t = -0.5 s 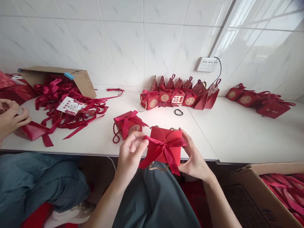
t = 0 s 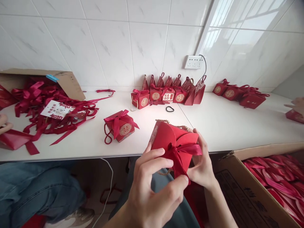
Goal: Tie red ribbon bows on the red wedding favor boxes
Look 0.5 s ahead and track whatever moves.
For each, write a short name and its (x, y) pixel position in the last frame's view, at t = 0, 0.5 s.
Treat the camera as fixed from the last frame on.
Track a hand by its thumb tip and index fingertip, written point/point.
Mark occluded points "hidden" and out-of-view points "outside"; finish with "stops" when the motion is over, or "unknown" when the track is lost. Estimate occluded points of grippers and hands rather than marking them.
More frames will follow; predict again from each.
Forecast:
red favor box with ribbon bow and gold handle: (174, 147) (188, 140)
left hand: (169, 176)/(186, 181) (154, 130)/(154, 132)
right hand: (173, 166)/(193, 131) (189, 160)/(214, 126)

